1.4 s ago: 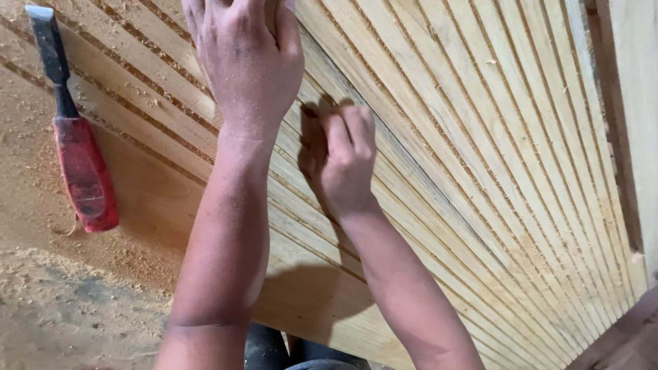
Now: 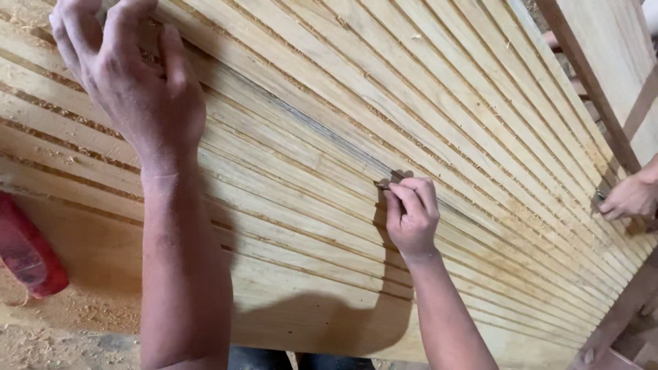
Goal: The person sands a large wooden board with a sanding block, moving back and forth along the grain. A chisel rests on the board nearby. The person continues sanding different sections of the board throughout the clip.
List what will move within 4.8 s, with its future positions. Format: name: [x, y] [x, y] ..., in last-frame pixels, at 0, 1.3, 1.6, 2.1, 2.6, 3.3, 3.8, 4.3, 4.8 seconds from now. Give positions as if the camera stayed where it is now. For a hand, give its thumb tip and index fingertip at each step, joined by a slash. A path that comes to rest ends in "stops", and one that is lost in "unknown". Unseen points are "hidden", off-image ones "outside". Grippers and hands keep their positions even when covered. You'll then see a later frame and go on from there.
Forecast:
small folded reddish-brown sandpaper block: [386, 185] [371, 159] [373, 157] [343, 141] [276, 111] [274, 119] [276, 108] hidden hidden
left hand: [165, 51]/[156, 16] [153, 37]/outside [167, 30]/[165, 5] [167, 27]/outside [138, 34]/outside [107, 46]/outside [121, 41]/outside [51, 52]/outside [53, 73]/outside
right hand: [391, 190]/[395, 190] [370, 156]/[377, 162] [375, 158]/[378, 161] [342, 136]/[349, 141] [275, 108]/[282, 115] [266, 115]/[274, 119] [267, 108]/[274, 118] [139, 18]/[136, 3] outside

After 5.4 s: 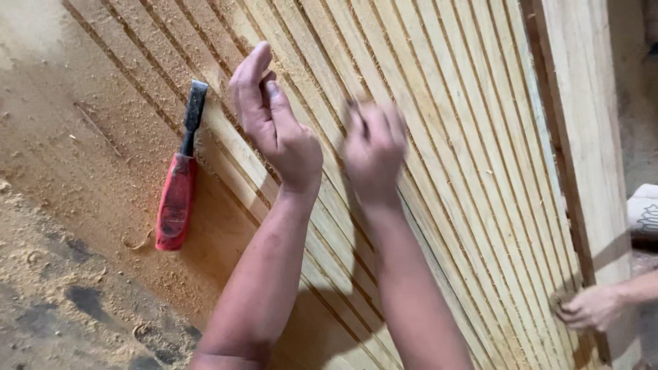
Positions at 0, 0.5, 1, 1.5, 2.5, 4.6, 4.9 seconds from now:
small folded reddish-brown sandpaper block: [355, 109] [372, 111] [423, 241] [433, 235] [442, 212] [447, 255] [434, 235]
left hand: [273, 90]/[270, 52] [340, 87]/[348, 63] [358, 82]/[364, 64] [356, 83]/[362, 70] [352, 73]/[355, 67] [311, 53]/[323, 45] [351, 71]/[351, 60]
right hand: [355, 111]/[357, 110] [380, 138]/[381, 137] [449, 236]/[455, 234] [444, 241]/[449, 237] [438, 211]/[445, 218] [453, 250]/[465, 245] [423, 240]/[444, 235]

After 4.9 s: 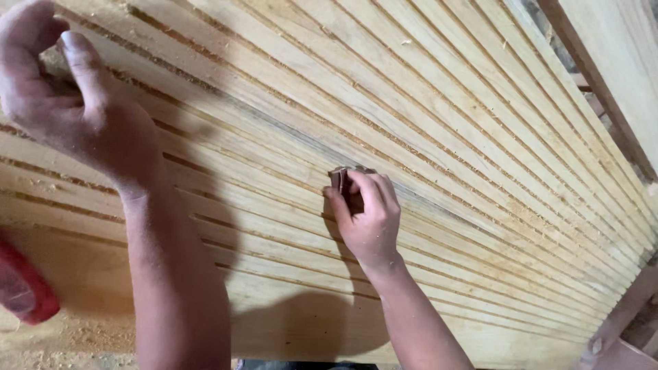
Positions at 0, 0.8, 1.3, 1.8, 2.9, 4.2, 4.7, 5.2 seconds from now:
small folded reddish-brown sandpaper block: [341, 181] [393, 154] [389, 157] [391, 154] [309, 118] [252, 103] hidden hidden
left hand: [68, 42]/[58, 27] [74, 52]/[59, 19] [98, 51]/[81, 18] [101, 48]/[88, 19] [94, 40]/[76, 19] [84, 45]/[64, 15] [83, 66]/[56, 24] [48, 81]/[20, 51]
right hand: [334, 192]/[351, 176] [389, 154]/[396, 151] [378, 145]/[386, 146] [377, 143]/[386, 144] [311, 113]/[317, 117] [241, 91]/[247, 95] [157, 35]/[163, 35] outside

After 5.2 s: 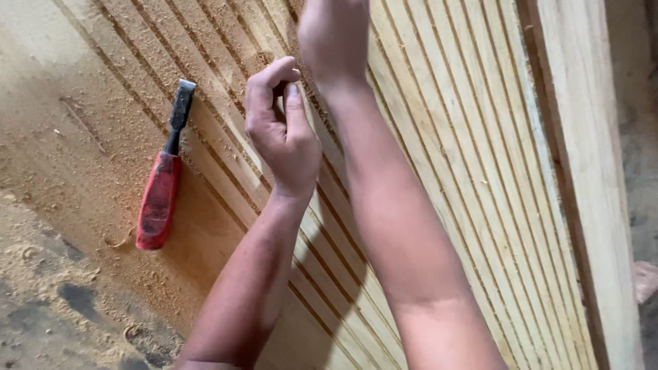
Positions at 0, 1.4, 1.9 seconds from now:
left hand: [286, 91]/[289, 67] [304, 86]/[310, 68] [303, 81]/[309, 68]
right hand: [320, 12]/[319, 13] [420, 198]/[424, 201] [424, 194]/[427, 196]

